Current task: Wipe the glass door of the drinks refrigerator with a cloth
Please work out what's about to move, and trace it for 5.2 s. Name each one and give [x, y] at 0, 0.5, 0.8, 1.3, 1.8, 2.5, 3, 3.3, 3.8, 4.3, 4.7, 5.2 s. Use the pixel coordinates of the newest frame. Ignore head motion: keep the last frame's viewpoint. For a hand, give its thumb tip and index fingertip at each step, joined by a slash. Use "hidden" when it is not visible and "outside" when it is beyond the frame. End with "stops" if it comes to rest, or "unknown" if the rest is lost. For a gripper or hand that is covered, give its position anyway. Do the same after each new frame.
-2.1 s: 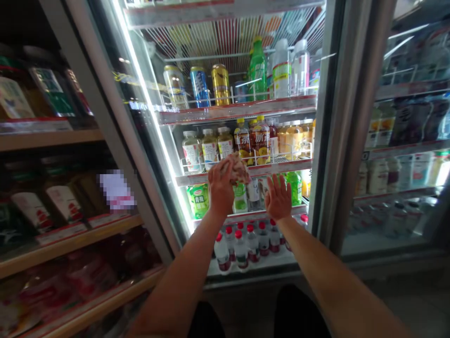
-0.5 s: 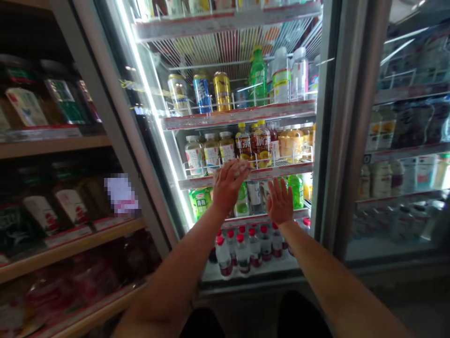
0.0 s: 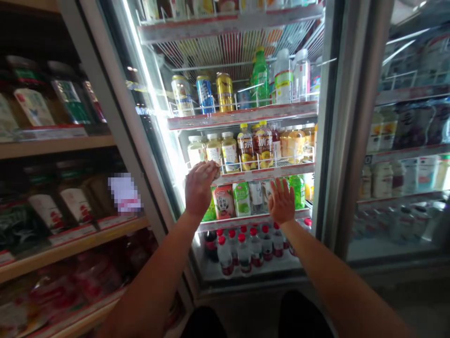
crumpled pinkish-beige cloth: [212, 172] [206, 179] [237, 180] [236, 178] [286, 154] [269, 164] [242, 176] [236, 165] [214, 191] [200, 191] [183, 185] [181, 177]
left hand: [212, 174]/[216, 165] [210, 183]/[213, 171] [235, 185]/[235, 170] [219, 200]/[214, 183] [217, 211]/[216, 198] [218, 211]/[212, 198] [219, 211]/[215, 198] stops
right hand: [271, 196]/[270, 181] [272, 197]/[271, 181] [247, 196]/[243, 176] [244, 185]/[235, 172] [293, 164]/[288, 148] [272, 174]/[271, 157] [253, 183]/[242, 172] [244, 179]/[234, 166] [230, 195]/[213, 187] [212, 197]/[198, 189] [200, 190]/[181, 183] [197, 187]/[179, 179]

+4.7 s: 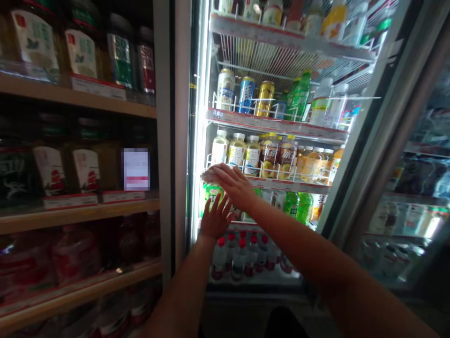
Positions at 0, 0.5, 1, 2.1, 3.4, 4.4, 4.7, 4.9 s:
crumpled pinkish-beige cloth: [210, 176] [211, 167] [257, 131] [298, 100] [278, 120] [301, 147] [299, 148] [295, 150]
left hand: [231, 212]/[232, 199] [230, 212]/[232, 199] [230, 211]/[233, 197] [231, 138]/[230, 116] [232, 139]/[230, 117] [230, 138]/[227, 118] [233, 140]/[228, 118] [236, 141]/[230, 117]
right hand: [225, 185]/[210, 173] [223, 181]/[209, 169] [266, 145]/[256, 128] [293, 119]/[294, 99] [279, 136]/[276, 116] [301, 161]/[299, 146] [302, 160]/[299, 144] [293, 165]/[294, 146]

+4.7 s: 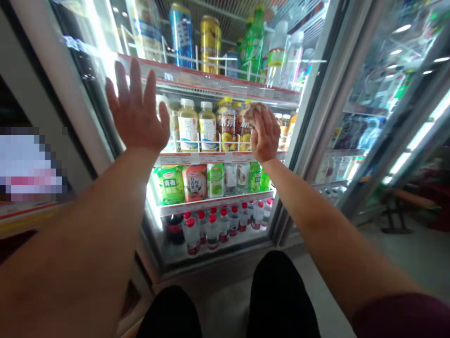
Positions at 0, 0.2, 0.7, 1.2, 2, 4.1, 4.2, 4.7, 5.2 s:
crumpled pinkish-beige cloth: [253, 115] [249, 118] [236, 83] [248, 40] outside hidden [233, 34] [244, 36] [266, 37]
left hand: [170, 109]/[152, 74] [172, 110]/[153, 72] [173, 110]/[155, 76] [167, 112]/[157, 79] [149, 39]/outside [149, 30]/outside [149, 29]/outside [150, 29]/outside [146, 33]/outside
right hand: [257, 129]/[254, 110] [248, 135]/[247, 113] [239, 106]/[233, 81] [252, 64]/[246, 37] [275, 21]/outside unknown

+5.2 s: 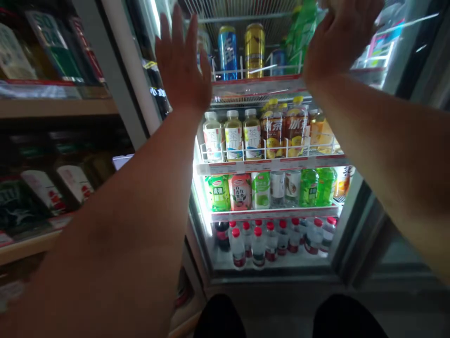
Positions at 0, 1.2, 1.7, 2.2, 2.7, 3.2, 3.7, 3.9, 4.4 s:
crumpled pinkish-beige cloth: [328, 5] [240, 52] [361, 5] [370, 8] [370, 13] [380, 30] [368, 60] [302, 91] [287, 123]
left hand: [199, 54]/[194, 16] [198, 54]/[193, 17] [201, 49]/[195, 16] [201, 48]/[194, 15] [200, 49]/[192, 19] [190, 55]/[189, 25] [189, 61]/[188, 33] [191, 68]/[189, 35] [197, 83]/[193, 43]
right hand: [334, 27]/outside [250, 59]/[233, 44] [358, 22]/outside [360, 34]/outside [362, 41]/outside [367, 56]/[378, 13] [360, 82]/[367, 50] [312, 106]/[302, 84] [302, 129]/[292, 110]

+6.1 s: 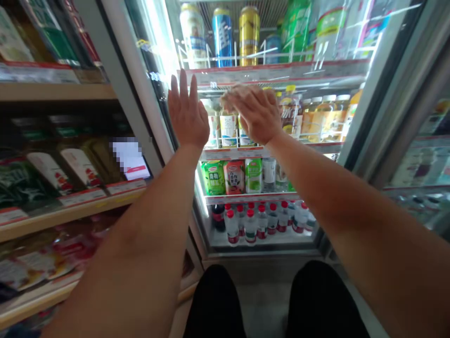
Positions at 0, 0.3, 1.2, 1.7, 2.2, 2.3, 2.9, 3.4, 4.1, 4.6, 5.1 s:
crumpled pinkish-beige cloth: [232, 100] [237, 95] [279, 126] [332, 131] [335, 153] [333, 157] [267, 181] [235, 174] [233, 165] [238, 157] [249, 167]
left hand: [202, 102]/[193, 78] [204, 110]/[195, 88] [205, 125]/[200, 101] [206, 125]/[199, 103] [204, 133]/[199, 112] [205, 135]/[200, 114] [205, 142]/[201, 122] [206, 149]/[202, 129] [206, 156]/[203, 137] [208, 163]/[204, 145] [209, 168]/[205, 149]
right hand: [240, 115]/[226, 92] [243, 117]/[231, 95] [280, 138]/[272, 122] [328, 146]/[324, 130] [333, 164]/[332, 149] [326, 170]/[331, 153] [277, 186]/[266, 174] [244, 182]/[232, 171] [243, 172]/[229, 164] [246, 169]/[232, 159] [255, 183]/[241, 174]

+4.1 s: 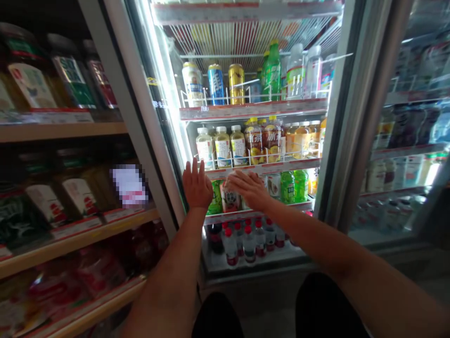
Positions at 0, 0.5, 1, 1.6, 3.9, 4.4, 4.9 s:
crumpled pinkish-beige cloth: [231, 184] [235, 176] [244, 185] [265, 207] [326, 7] [321, 17] [316, 27]
left hand: [206, 177]/[203, 161] [207, 184]/[204, 168] [208, 188]/[205, 172] [209, 193]/[205, 179] [193, 1]/outside unknown
right hand: [240, 190]/[227, 184] [242, 187]/[229, 179] [251, 199]/[238, 192] [272, 214]/[259, 208] outside unknown

